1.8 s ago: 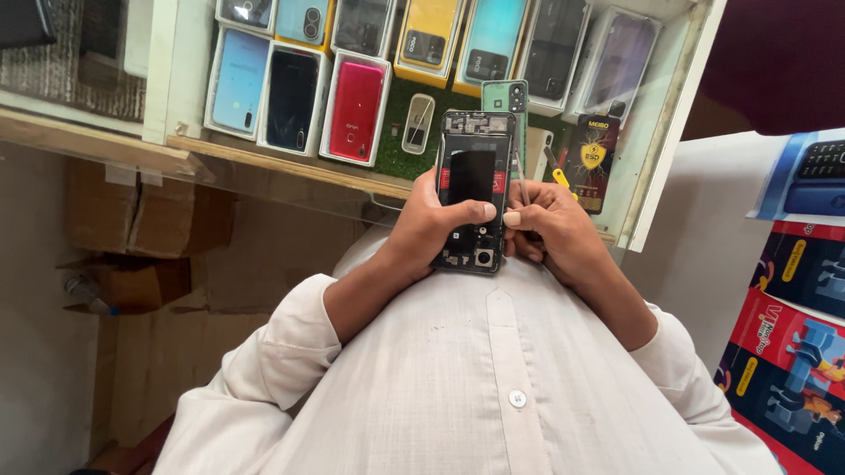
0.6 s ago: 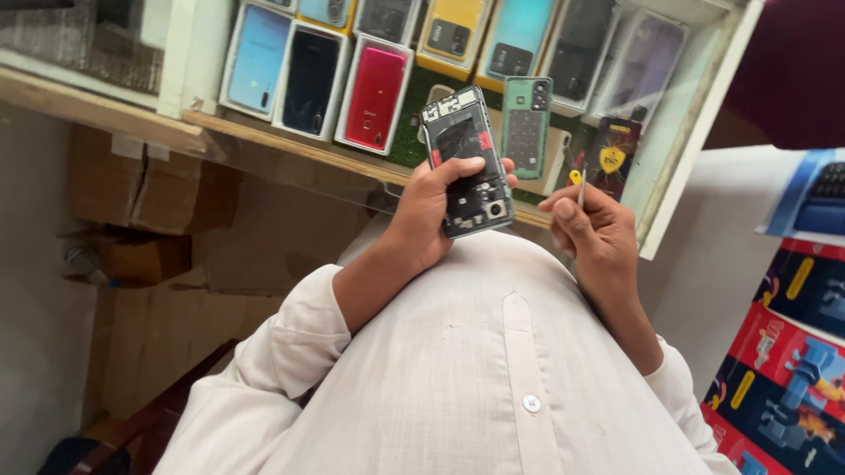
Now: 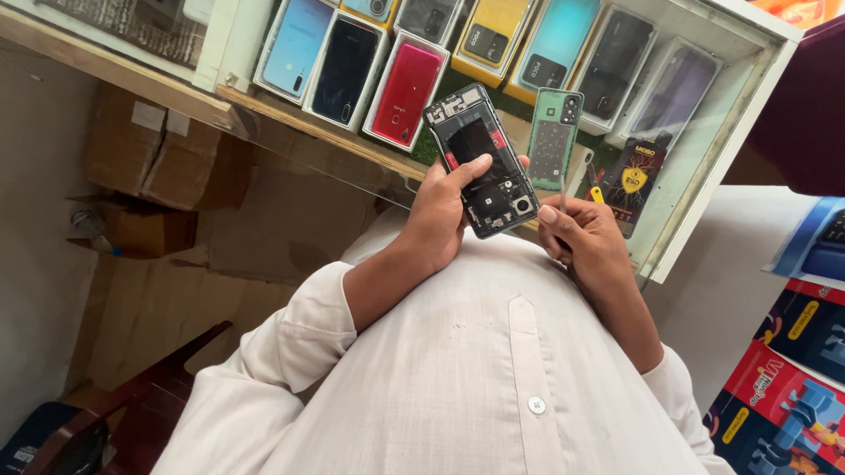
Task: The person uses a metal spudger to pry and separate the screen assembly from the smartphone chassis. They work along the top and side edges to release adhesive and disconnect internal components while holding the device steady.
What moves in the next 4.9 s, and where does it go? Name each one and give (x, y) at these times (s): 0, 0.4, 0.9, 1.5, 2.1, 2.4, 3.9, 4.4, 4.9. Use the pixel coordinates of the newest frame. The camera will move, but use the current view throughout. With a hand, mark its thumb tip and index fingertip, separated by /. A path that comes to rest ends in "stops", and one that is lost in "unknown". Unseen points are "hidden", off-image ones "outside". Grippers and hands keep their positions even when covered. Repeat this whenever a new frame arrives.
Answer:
black smartphone with exposed internals: (481, 161) (505, 148) (544, 264) (528, 232) (515, 229) (512, 226) (509, 174) (519, 197) (523, 200)
thin metal spudger: (562, 205) (586, 182) (607, 157) (760, 228) (724, 248) (675, 238) (626, 293) (592, 277) (592, 270)
left hand: (485, 156)/(497, 139) (452, 135)/(494, 149) (540, 204)/(568, 188) (526, 201)/(543, 171) (520, 172)/(538, 173) (516, 169)/(534, 174) (506, 132)/(515, 127) (521, 156)/(530, 159) (527, 164)/(537, 166)
right hand: (545, 207)/(530, 219) (583, 183)/(564, 198) (606, 172)/(599, 214) (786, 211)/(781, 197) (689, 233)/(664, 215) (641, 214)/(634, 186) (578, 242)/(595, 251) (562, 225)/(575, 233) (563, 216)/(580, 225)

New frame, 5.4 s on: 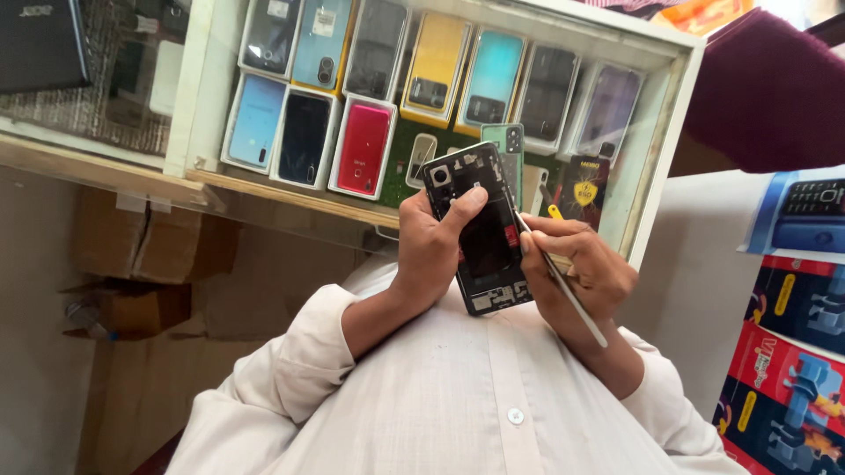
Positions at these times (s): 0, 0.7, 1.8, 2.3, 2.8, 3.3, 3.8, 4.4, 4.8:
black smartphone with exposed internals: (481, 230) (483, 237) (488, 248) (465, 261) (462, 273) (460, 275) (464, 284) stops
thin metal spudger: (561, 281) (545, 274) (594, 215) (599, 234) (589, 242) (580, 250) (579, 268) stops
left hand: (478, 194)/(487, 196) (484, 203)/(492, 203) (502, 214)/(508, 209) (493, 232)/(497, 232) (491, 242)/(494, 241) (489, 244)/(493, 244) (500, 259)/(501, 257) (504, 265)/(504, 263) (506, 266)/(502, 267)
right hand: (523, 234)/(539, 241) (513, 226)/(530, 230) (542, 183)/(552, 186) (535, 204)/(549, 210) (529, 214)/(541, 217) (522, 221)/(532, 221) (523, 227)/(536, 233) stops

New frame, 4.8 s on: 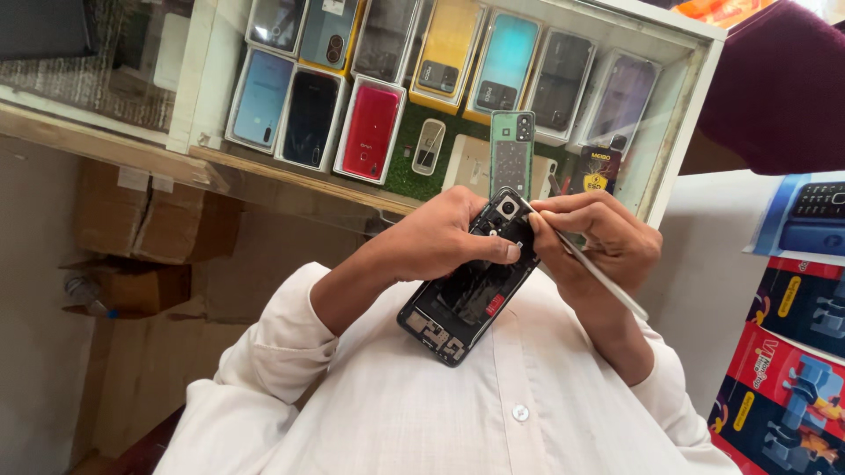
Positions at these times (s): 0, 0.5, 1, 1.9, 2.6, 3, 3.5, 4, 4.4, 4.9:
black smartphone with exposed internals: (470, 277) (472, 282) (490, 290) (500, 285) (374, 205) (360, 190) (344, 164) (335, 164) (342, 170) (342, 170)
thin metal spudger: (582, 259) (583, 260) (641, 222) (636, 190) (621, 222) (591, 209) (584, 209) (550, 205) (475, 177) (501, 198)
left hand: (512, 255)/(508, 256) (517, 263)/(509, 264) (532, 275)/(519, 270) (535, 271)/(524, 271) (376, 183)/(373, 167) (372, 170)/(344, 154) (367, 160)/(325, 128) (361, 156)/(317, 118) (485, 185)/(485, 180) (479, 184)/(476, 189)
right hand: (533, 217)/(547, 223) (534, 215)/(547, 221) (563, 225)/(575, 220) (569, 208)/(576, 200) (586, 211)/(590, 210) (548, 211)/(567, 198) (555, 209)/(557, 206) (529, 209)/(522, 212) (476, 217)/(482, 216) (527, 202)/(536, 198)

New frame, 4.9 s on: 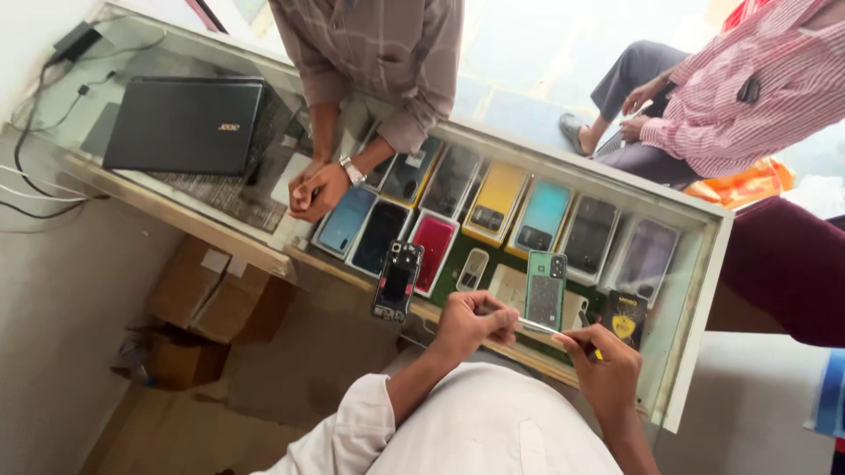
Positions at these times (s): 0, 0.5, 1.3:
thin metal spudger: (535, 325) (539, 345) (532, 351)
left hand: (514, 309)/(512, 313) (534, 347)/(535, 343) (526, 356)/(529, 347)
right hand: (559, 332)/(567, 330) (555, 349)/(553, 343) (593, 357)/(585, 364)

